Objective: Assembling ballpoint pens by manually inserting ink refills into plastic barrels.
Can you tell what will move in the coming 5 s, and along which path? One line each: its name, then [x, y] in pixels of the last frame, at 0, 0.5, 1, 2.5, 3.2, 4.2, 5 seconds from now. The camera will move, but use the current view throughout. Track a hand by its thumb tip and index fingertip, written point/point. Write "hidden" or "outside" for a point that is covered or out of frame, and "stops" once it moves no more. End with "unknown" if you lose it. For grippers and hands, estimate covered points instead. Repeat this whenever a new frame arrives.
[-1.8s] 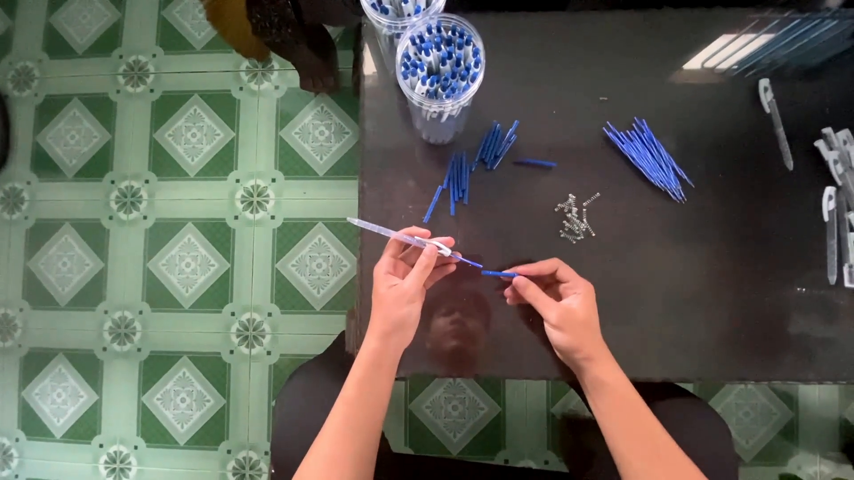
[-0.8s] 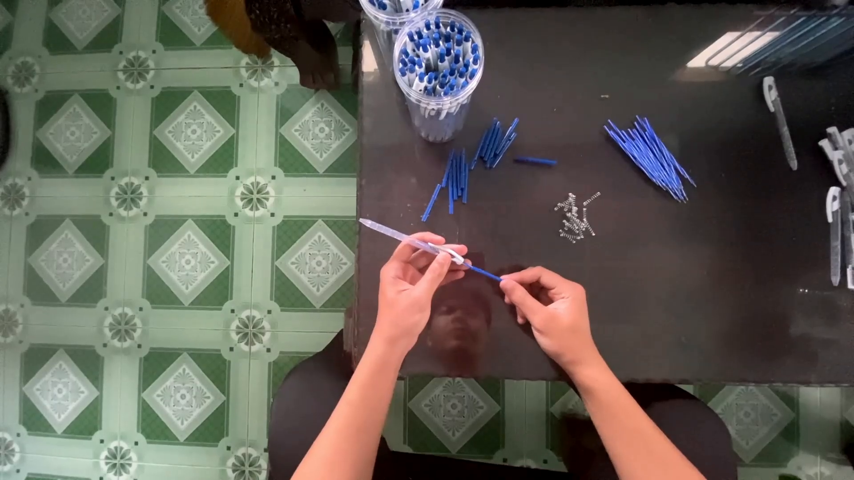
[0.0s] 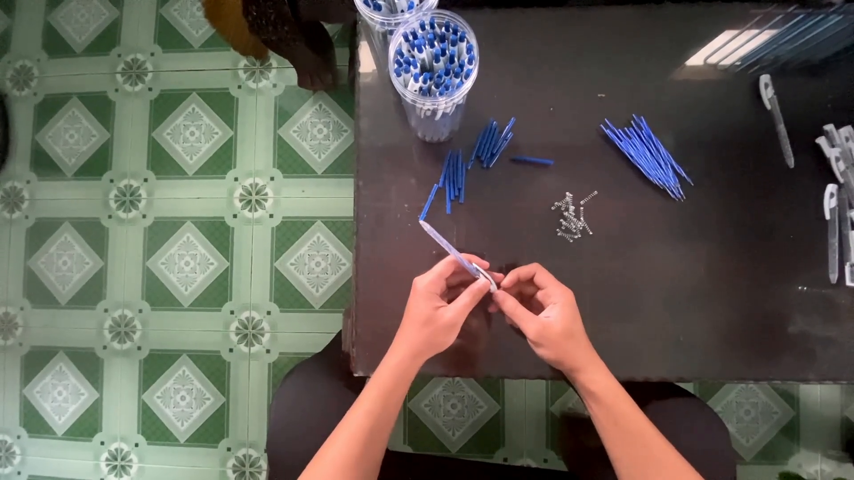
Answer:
clear pen barrel with white clip: [458, 256] [495, 245] [440, 29] hidden hidden hidden hidden
clear plastic tub of pens: [391, 13] [391, 13] [391, 13] [394, 6] outside [463, 152] [403, 81]
left hand: [491, 284]/[491, 265] [480, 277]/[481, 257] [469, 266]/[478, 258] [473, 265]/[481, 260] [460, 259]/[467, 249] outside [477, 290]/[479, 304]
right hand: [496, 293]/[500, 288] [547, 246]/[545, 241] outside [377, 20]/outside outside [453, 208]/[497, 109] [744, 198]/[737, 189]

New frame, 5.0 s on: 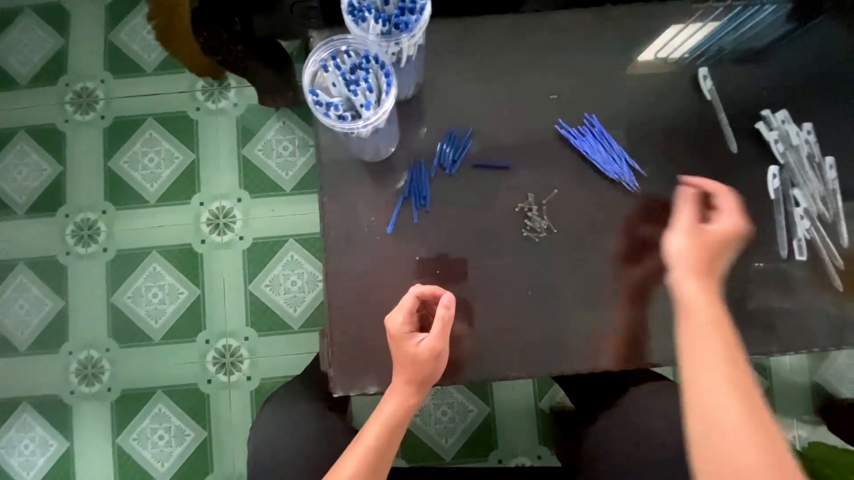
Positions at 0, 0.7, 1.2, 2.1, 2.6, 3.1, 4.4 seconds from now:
clear pen barrel with white clip: [717, 108] [768, 82] [451, 298] [422, 258] [418, 259] [400, 264] [377, 269]
thin blue ink refill: hidden hidden hidden hidden [632, 134] [508, 278] [419, 263]
left hand: [447, 297]/[450, 310] [447, 294]/[451, 305] [442, 293]/[443, 288] [423, 275]/[435, 265] [419, 274]/[432, 266] [407, 283]/[412, 283] [419, 271]/[421, 266]
right hand: [691, 186]/[684, 178] [727, 132]/[722, 140] [493, 285]/[485, 282] [631, 161]/[626, 156] [640, 150]/[640, 148] [498, 282]/[504, 277] [560, 198]/[557, 195]

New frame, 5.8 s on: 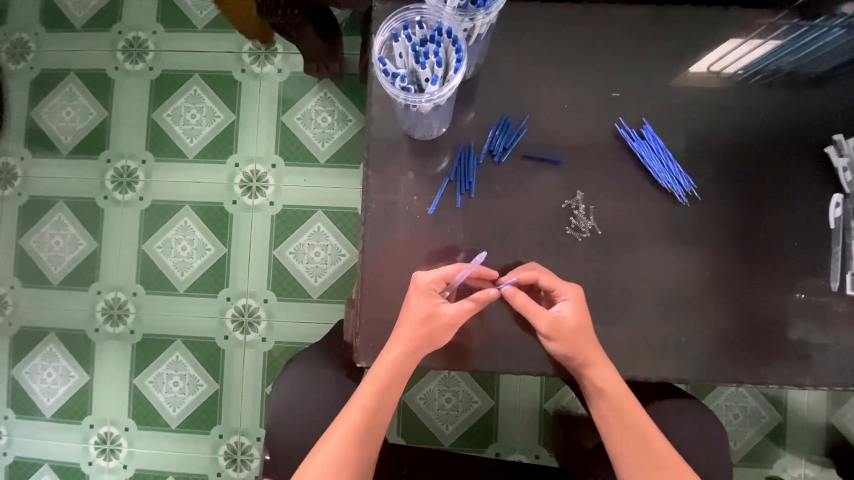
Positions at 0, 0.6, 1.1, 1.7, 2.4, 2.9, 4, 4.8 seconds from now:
clear pen barrel with white clip: [462, 276] [454, 267] [403, 232] [441, 248] [391, 230] [395, 229] [418, 238] [464, 251]
thin blue ink refill: [488, 289] [496, 284] [462, 300] [467, 292] hidden hidden hidden hidden
small metal spring: [510, 283] [510, 265] [453, 278] hidden hidden hidden hidden hidden
short blue pen plunger: [542, 159] [542, 159] [542, 159] [542, 159] [542, 159] [516, 238] [499, 271] hidden
left hand: [494, 294]/[497, 276] [493, 286]/[493, 267] [404, 237]/[417, 214] [452, 259]/[463, 237] [415, 235]/[410, 228] [421, 236]/[416, 229] [440, 247]/[436, 239] [495, 280]/[489, 262]
right hand: [504, 290]/[501, 288] [483, 305]/[476, 303] [472, 322]/[461, 320] [481, 311]/[473, 307] [554, 193]/[554, 189] [514, 246]/[513, 235] [518, 278]/[516, 272] [490, 298]/[498, 288]

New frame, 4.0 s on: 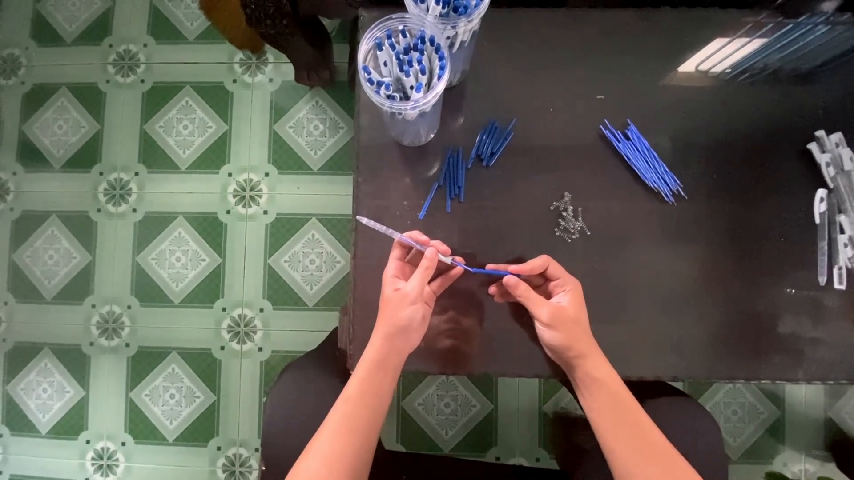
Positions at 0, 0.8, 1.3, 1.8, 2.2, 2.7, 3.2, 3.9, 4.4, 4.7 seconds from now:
clear pen barrel with white clip: [408, 241] [454, 253] [454, 256] [462, 127] hidden hidden hidden hidden hidden hidden
clear pen barrel with white clip: [821, 236] [821, 236] [821, 236] [821, 236] [821, 236] [821, 233] [510, 308] [467, 256] [457, 254] [439, 246]
thin blue ink refill: hidden hidden hidden hidden hidden hidden hidden hidden [659, 154] [522, 274]
left hand: [430, 250]/[426, 242] [485, 281]/[479, 263] [443, 252]/[456, 239] [466, 266]/[475, 251] [465, 265]/[477, 257] [465, 268]/[478, 261] [487, 283]/[503, 272] [466, 267]/[476, 283] [450, 278]/[472, 272] [465, 292]/[470, 274]
right hand: [508, 279]/[506, 272] [481, 299]/[489, 289] [480, 301]/[485, 294] [511, 105]/[497, 107] [437, 90]/[425, 80] [818, 251]/[825, 252] [548, 299]/[538, 298] [656, 153]/[658, 156] [658, 150]/[663, 138] [533, 277]/[535, 275]

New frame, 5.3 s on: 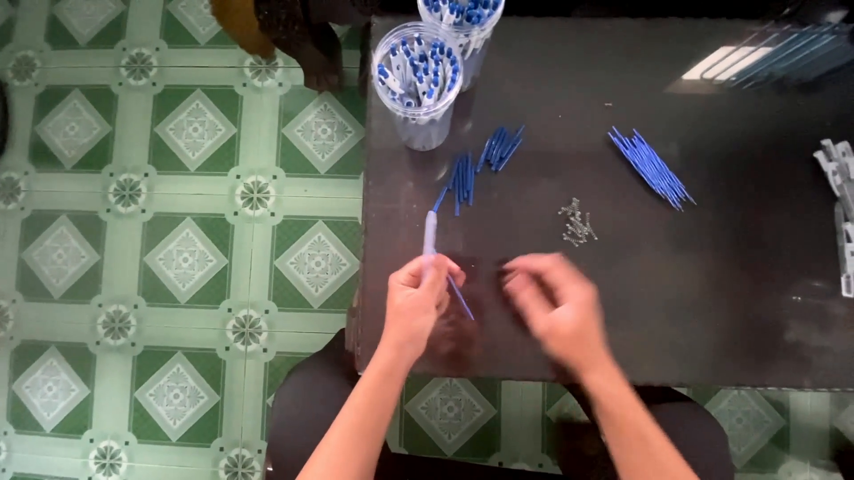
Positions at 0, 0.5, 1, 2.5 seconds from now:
clear pen barrel with white clip: [428, 248] [432, 245] [475, 281] [442, 246]
thin blue ink refill: [456, 292] [448, 257] [491, 279] [499, 317]
small metal spring: hidden [591, 236] hidden [509, 278]
left hand: [442, 260]/[459, 273] [441, 262]/[464, 258] [486, 291]/[487, 298] [444, 261]/[466, 250]
right hand: [510, 278]/[507, 266] [602, 240]/[602, 238] [534, 270]/[536, 261] [507, 293]/[498, 291]

